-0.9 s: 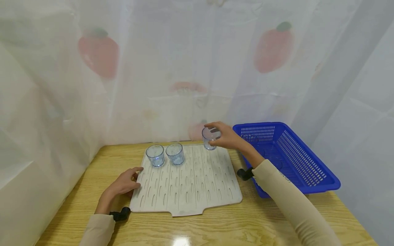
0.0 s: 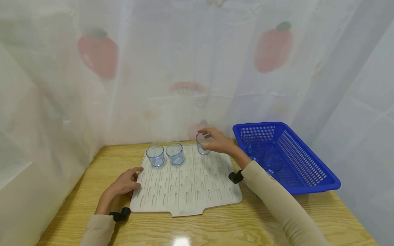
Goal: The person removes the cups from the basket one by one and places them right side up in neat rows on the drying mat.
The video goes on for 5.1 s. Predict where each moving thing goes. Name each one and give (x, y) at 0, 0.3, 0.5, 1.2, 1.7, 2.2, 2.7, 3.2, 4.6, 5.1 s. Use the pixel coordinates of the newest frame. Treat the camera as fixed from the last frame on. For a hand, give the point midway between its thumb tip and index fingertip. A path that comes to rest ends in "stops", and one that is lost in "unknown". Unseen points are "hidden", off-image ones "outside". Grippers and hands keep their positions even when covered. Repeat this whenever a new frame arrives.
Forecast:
clear blue glass cup: (204, 143) (201, 146) (200, 147) (198, 152) stops
right hand: (199, 140) (197, 143) (195, 144) (194, 148) (193, 148) (192, 149) (192, 149) (193, 146) (263, 143) (269, 145)

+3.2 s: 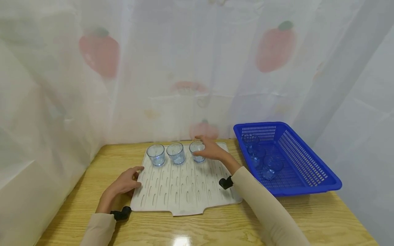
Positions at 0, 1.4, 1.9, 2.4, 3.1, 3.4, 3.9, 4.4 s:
clear blue glass cup: (271, 167) (271, 167) (271, 167) (271, 167) (271, 166) (271, 164) (273, 158) (278, 142)
right hand: (193, 145) (264, 143) (270, 145) (269, 149) (269, 162) (269, 164) (274, 156) (275, 141)

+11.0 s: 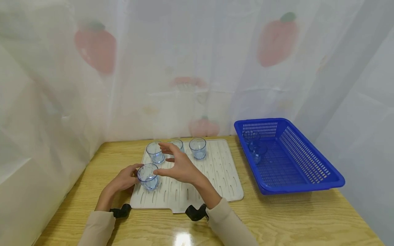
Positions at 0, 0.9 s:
right hand: (154, 158) (187, 145)

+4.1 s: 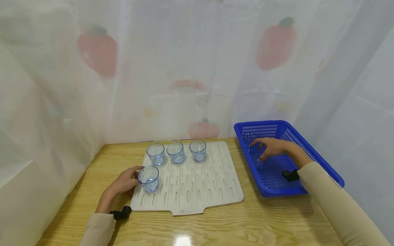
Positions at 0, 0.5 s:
right hand: (254, 154) (258, 147)

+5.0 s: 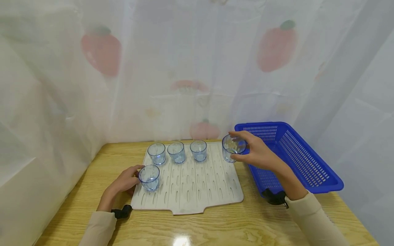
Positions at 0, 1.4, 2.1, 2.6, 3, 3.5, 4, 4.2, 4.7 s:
clear blue glass cup: (233, 148) (219, 154) (211, 157) (207, 158) (203, 159) (198, 161) (192, 164) (189, 164) (183, 167)
right hand: (230, 146) (215, 152) (206, 154) (202, 156) (198, 157) (193, 159) (187, 162) (184, 162) (179, 166)

